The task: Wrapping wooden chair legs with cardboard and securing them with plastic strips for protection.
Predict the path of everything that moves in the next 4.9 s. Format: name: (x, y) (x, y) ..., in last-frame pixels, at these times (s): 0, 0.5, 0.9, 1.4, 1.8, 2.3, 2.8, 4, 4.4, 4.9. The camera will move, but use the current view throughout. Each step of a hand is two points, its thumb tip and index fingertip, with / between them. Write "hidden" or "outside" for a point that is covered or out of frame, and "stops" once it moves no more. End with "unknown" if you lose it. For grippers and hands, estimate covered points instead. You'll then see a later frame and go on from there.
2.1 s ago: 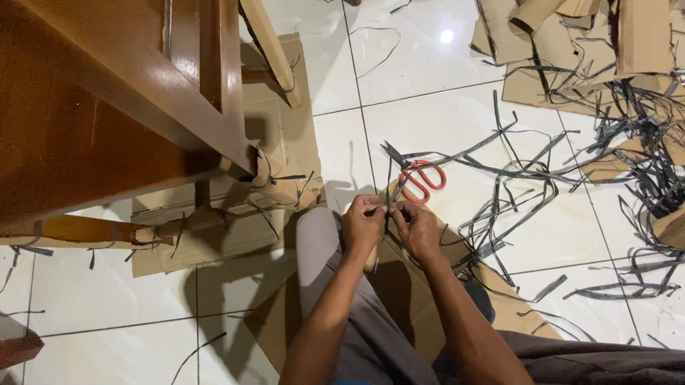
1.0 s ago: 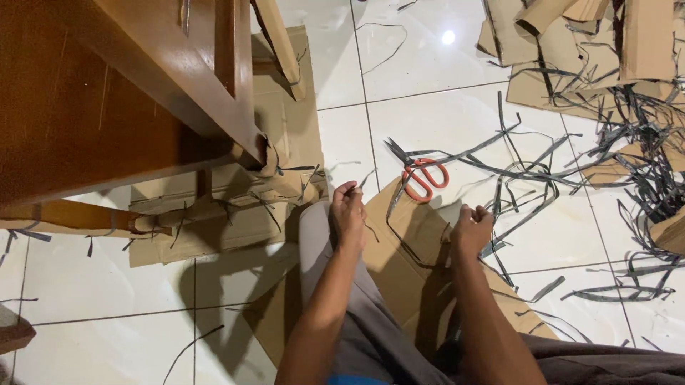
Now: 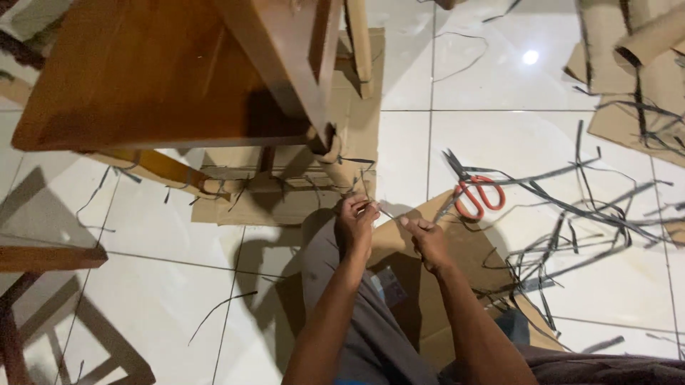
short black plastic strip: (387, 213) (366, 211) (375, 205) (359, 196) (358, 198) (359, 200) (353, 201) (342, 218) (343, 220) (348, 218)
left hand: (375, 204)/(363, 197) (370, 216)/(367, 211) (348, 206)/(337, 197) (359, 205)/(347, 189) (356, 193)/(344, 195) (334, 201)/(339, 196) (344, 198)/(343, 206) (342, 214)/(343, 218) (343, 218)/(342, 220) (351, 220)/(351, 218)
right hand: (402, 220)/(407, 230) (367, 210)/(365, 216) (409, 199)/(410, 206) (364, 178)/(363, 181) (367, 186)/(369, 190) (363, 185)/(367, 190) (363, 196)/(364, 201) (347, 236)/(347, 237) (347, 233)/(345, 237) (347, 212)/(349, 212)

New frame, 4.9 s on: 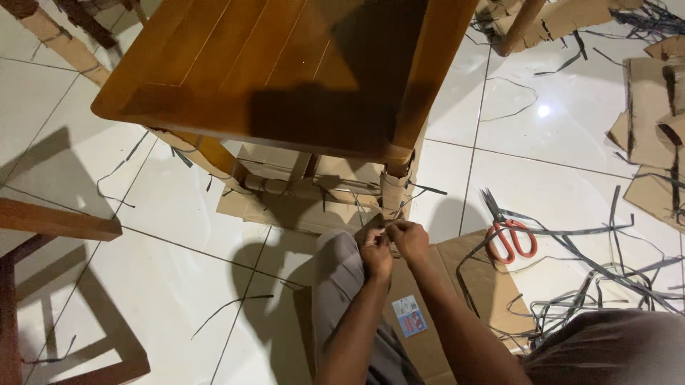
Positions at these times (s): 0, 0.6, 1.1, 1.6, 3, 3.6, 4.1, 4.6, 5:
short black plastic strip: (385, 230) (387, 224) (382, 219) (378, 216) (388, 223) (384, 223) (380, 222) (379, 218) (380, 216)
left hand: (385, 233)/(386, 231) (390, 228)/(390, 228) (379, 219)/(381, 219) (380, 218)/(379, 221) (392, 216)/(390, 222) (388, 228)/(388, 217) (378, 220)/(380, 222) (374, 207)/(371, 210) (384, 216)/(377, 209)

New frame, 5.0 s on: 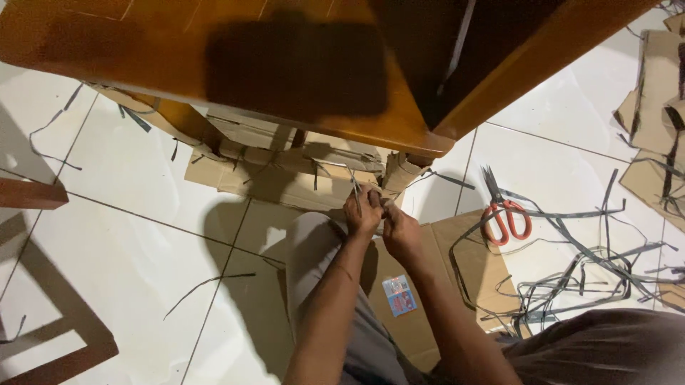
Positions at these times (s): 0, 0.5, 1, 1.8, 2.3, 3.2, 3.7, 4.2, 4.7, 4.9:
left hand: (379, 199)/(371, 191) (373, 201)/(373, 204) (373, 210)/(376, 209) (370, 201)/(372, 205) (373, 201)/(374, 202) (374, 201)/(374, 202) (374, 204)/(377, 198) (374, 203)/(374, 199) (372, 211)/(371, 205) (373, 209)/(374, 204)
right hand: (388, 215)/(383, 215) (393, 217)/(387, 213) (391, 216)/(389, 211) (380, 206)/(380, 210) stops

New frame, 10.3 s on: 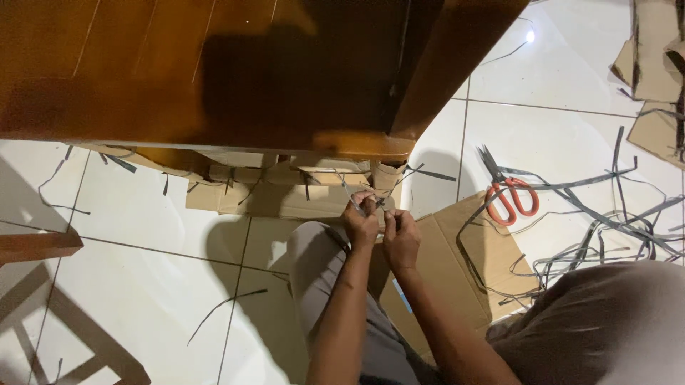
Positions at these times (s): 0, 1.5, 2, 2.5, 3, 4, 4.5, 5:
wooden chair: (252, 83) (252, 83) (252, 83) (252, 83) (252, 83) outside (166, 3) outside
left hand: (370, 198)/(372, 195) (383, 199)/(376, 196) (378, 200)/(373, 197) (359, 195)/(364, 193) (362, 195)/(326, 192) (222, 89)/(209, 80) (116, 152)/(119, 138) (279, 187)/(196, 217)
right hand: (390, 213)/(391, 217) (383, 220)/(383, 225) (394, 204)/(402, 198) (381, 160)/(423, 117) (379, 168)/(412, 128) (360, 183)/(359, 130) (420, 112)/(431, 94) (385, 76)/(402, 36)

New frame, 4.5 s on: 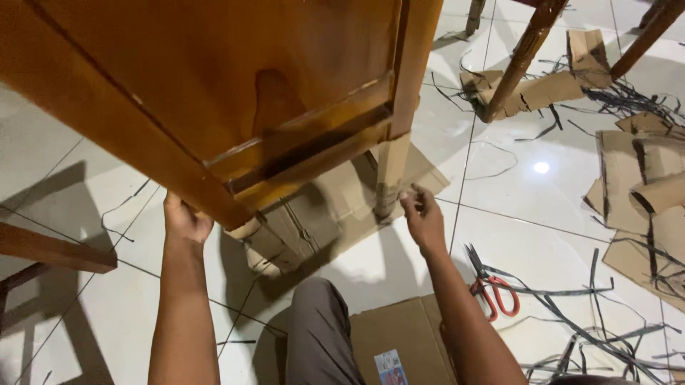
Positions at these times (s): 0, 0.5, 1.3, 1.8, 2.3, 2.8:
wooden chair: (252, 107) (263, 109) (308, 99) (350, 94) (337, 92) (341, 106)
red-handled scissors: (489, 287) (489, 287) (489, 287) (489, 287) (489, 287) (504, 309)
left hand: (188, 186)/(193, 178) (290, 228)/(228, 235) (274, 185)/(226, 156) (395, 239)/(372, 209) (417, 224)/(389, 212) (411, 230)/(384, 214)
right hand: (398, 193)/(411, 184) (377, 167)/(393, 145) (385, 218)/(410, 209) (404, 234)/(414, 219) (410, 257)/(408, 248) (488, 291)/(489, 290)

